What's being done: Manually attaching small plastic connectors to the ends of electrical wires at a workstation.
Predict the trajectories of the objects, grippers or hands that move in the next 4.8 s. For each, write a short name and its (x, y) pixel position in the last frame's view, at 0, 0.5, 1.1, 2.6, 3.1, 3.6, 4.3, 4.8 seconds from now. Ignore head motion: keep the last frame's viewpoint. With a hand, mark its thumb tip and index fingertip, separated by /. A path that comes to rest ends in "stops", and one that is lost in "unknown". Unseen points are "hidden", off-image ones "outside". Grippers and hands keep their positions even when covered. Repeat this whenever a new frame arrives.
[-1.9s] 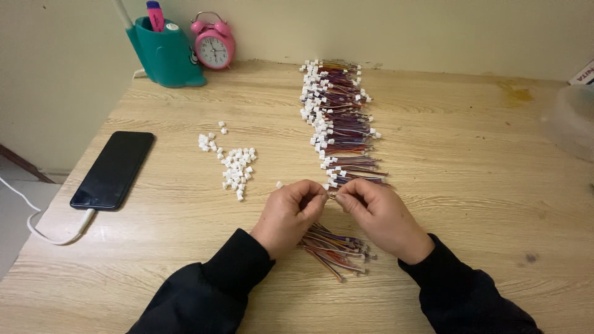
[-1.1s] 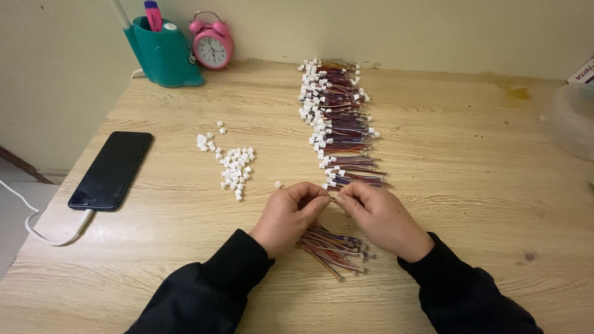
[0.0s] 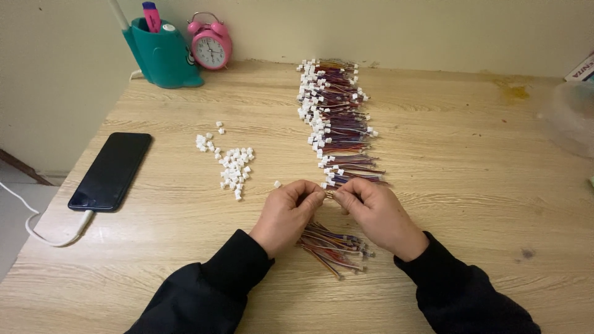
purple and white wire pair: hidden hidden hidden hidden hidden hidden (328, 231) (334, 211)
left hand: (324, 195)/(324, 201) (319, 189)/(321, 185) (317, 191)/(325, 186) (322, 194)/(325, 186) (324, 194)/(325, 184) (316, 204)/(316, 198) (318, 218)/(316, 215) (319, 210)/(320, 206)
right hand: (337, 193)/(336, 201) (342, 192)/(339, 199) (341, 193)/(338, 201) (340, 196)/(339, 201) (337, 193)/(333, 200) (338, 184)/(343, 181) (334, 238)/(344, 233) (347, 211)/(346, 217)

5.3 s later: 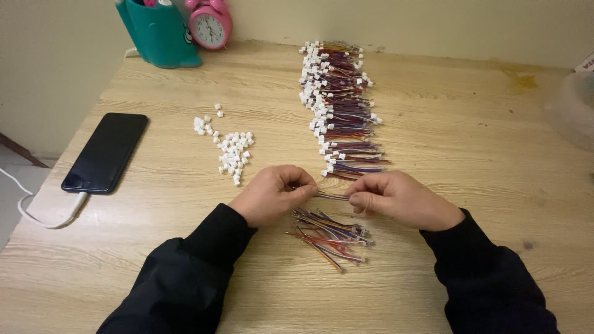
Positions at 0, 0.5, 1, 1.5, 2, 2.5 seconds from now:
purple and white wire pair: (332, 196) (339, 197) (348, 186) (342, 184) (331, 188) (335, 183)
left hand: (313, 191)/(316, 190) (320, 199)/(321, 195) (326, 201)/(320, 186) (321, 188)/(321, 185) (325, 180)/(319, 176) (246, 153)/(246, 154)
right hand: (349, 198)/(347, 202) (357, 196)/(355, 191) (371, 182)/(369, 178) (356, 177)/(354, 171) (338, 187)/(334, 189) (341, 185)/(343, 190)

